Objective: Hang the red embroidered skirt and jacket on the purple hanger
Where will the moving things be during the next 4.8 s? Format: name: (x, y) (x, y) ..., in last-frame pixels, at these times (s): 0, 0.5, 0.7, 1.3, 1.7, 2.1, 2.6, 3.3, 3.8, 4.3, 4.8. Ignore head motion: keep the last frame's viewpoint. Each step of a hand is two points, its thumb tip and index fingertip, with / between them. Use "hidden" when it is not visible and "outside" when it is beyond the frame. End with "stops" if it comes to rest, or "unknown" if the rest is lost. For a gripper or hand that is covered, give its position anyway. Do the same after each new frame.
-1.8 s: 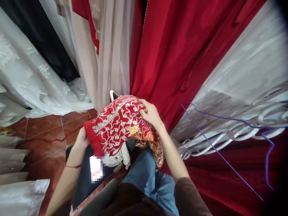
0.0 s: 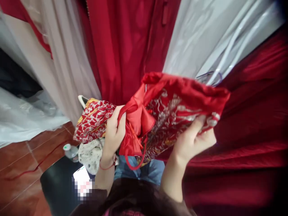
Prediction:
red embroidered skirt: (164, 117) (166, 143) (174, 145) (175, 150) (181, 153) (185, 155) (179, 151) (177, 143) (171, 146) (171, 144) (167, 139)
purple wire hanger: (209, 77) (209, 77) (209, 77) (209, 77) (209, 77) (209, 77) (208, 106) (192, 106) (192, 107) (195, 107) (187, 103)
left hand: (127, 109)/(130, 106) (139, 128)/(139, 126) (151, 127)/(152, 126) (165, 124)/(166, 121) (161, 127)/(161, 124) (159, 128)/(159, 124) (161, 134)/(159, 129) (157, 128)/(153, 119) (142, 134)/(142, 130) unknown
right hand: (201, 114)/(187, 119) (197, 157)/(205, 147) (192, 159)/(195, 146) (198, 159)/(197, 154) (216, 164)/(208, 159) (230, 163)/(226, 157) (205, 132)/(202, 129) (193, 121)/(200, 110) (197, 121)/(197, 119) (199, 125)/(199, 123) (197, 126)/(196, 121)

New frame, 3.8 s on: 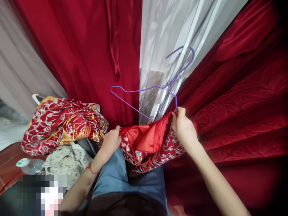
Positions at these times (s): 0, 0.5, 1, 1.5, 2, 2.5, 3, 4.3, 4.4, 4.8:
red embroidered skirt: (148, 145) (149, 143) (144, 137) (148, 137) (147, 130) (146, 133) (144, 134) (141, 131) (140, 131) (138, 129)
purple wire hanger: (160, 96) (162, 94) (160, 92) (162, 94) (166, 94) (167, 94) (168, 90) (158, 91) (155, 92) (167, 92)
right hand: (173, 114)/(174, 111) (175, 117)/(176, 115) (174, 119)/(173, 114) (177, 122)/(177, 112) (177, 121)/(180, 112) (166, 120)/(170, 108) (139, 108)/(133, 104) (134, 45)/(140, 34) (131, 60)/(133, 52) (150, 119)/(154, 116)

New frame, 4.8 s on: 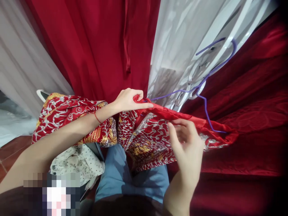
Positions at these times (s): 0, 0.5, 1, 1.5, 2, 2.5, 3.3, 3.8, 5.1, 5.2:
red embroidered skirt: (153, 133) (162, 133) (163, 134) (170, 130) (170, 131) (170, 131) (171, 131) stops
left hand: (152, 104)/(137, 101) (156, 112)/(145, 101) (152, 104)/(145, 103) (153, 105)/(147, 105) stops
right hand: (171, 124)/(174, 120) (183, 104)/(177, 103) (166, 107)/(162, 105) (135, 138)/(133, 138) (135, 129)/(135, 132) (137, 127)/(136, 129) (137, 134)/(135, 134) stops

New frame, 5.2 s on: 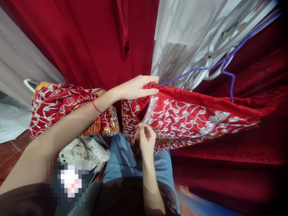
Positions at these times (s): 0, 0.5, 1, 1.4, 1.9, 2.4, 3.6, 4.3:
left hand: (157, 91)/(151, 92) (157, 92)/(151, 92) (158, 92)/(151, 93) (158, 91)/(150, 90) (129, 129)/(131, 126) (139, 128)/(140, 131) (149, 104)/(148, 101) (149, 75)/(148, 76)
right hand: (140, 124)/(137, 126) (141, 127)/(139, 128) (141, 122)/(137, 124) (138, 124)/(136, 126) (140, 126)/(136, 130) (142, 123)/(138, 129) (171, 113)/(168, 125) (260, 133)/(255, 116)

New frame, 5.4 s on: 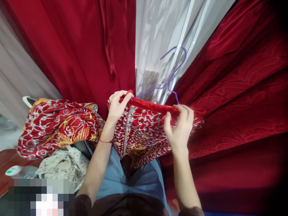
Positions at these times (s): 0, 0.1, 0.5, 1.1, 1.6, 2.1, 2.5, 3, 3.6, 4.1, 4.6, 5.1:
red embroidered skirt: (148, 129) (146, 129) (155, 126) stops
right hand: (168, 114)/(172, 105) (163, 114)/(166, 106) (139, 126)/(138, 127) (134, 136)/(135, 135) (126, 142)/(128, 143) (125, 142)/(124, 143) (124, 148)/(123, 154) (129, 145)/(127, 142) (126, 145)/(123, 142) (129, 144)/(126, 143) (130, 142)/(129, 141) (132, 137)/(136, 135)

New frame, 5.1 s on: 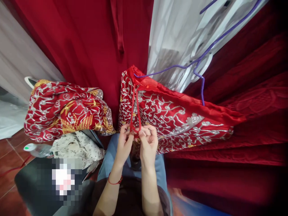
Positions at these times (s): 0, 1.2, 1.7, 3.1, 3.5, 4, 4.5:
red embroidered skirt: (166, 117) (163, 121) (162, 119) (158, 120) (160, 121) (158, 116) (160, 118)
left hand: (133, 130)/(133, 127) (108, 82)/(106, 81) (126, 74)/(124, 66) (137, 113)/(136, 109) (140, 118)/(140, 118) (124, 121)/(135, 118) (141, 120)/(141, 125)
right hand: (140, 130)/(145, 128) (210, 165)/(218, 164) (195, 138)/(208, 135) (144, 117)/(145, 123) (151, 123)/(146, 130) (151, 129)/(150, 131) (149, 138)/(143, 134)

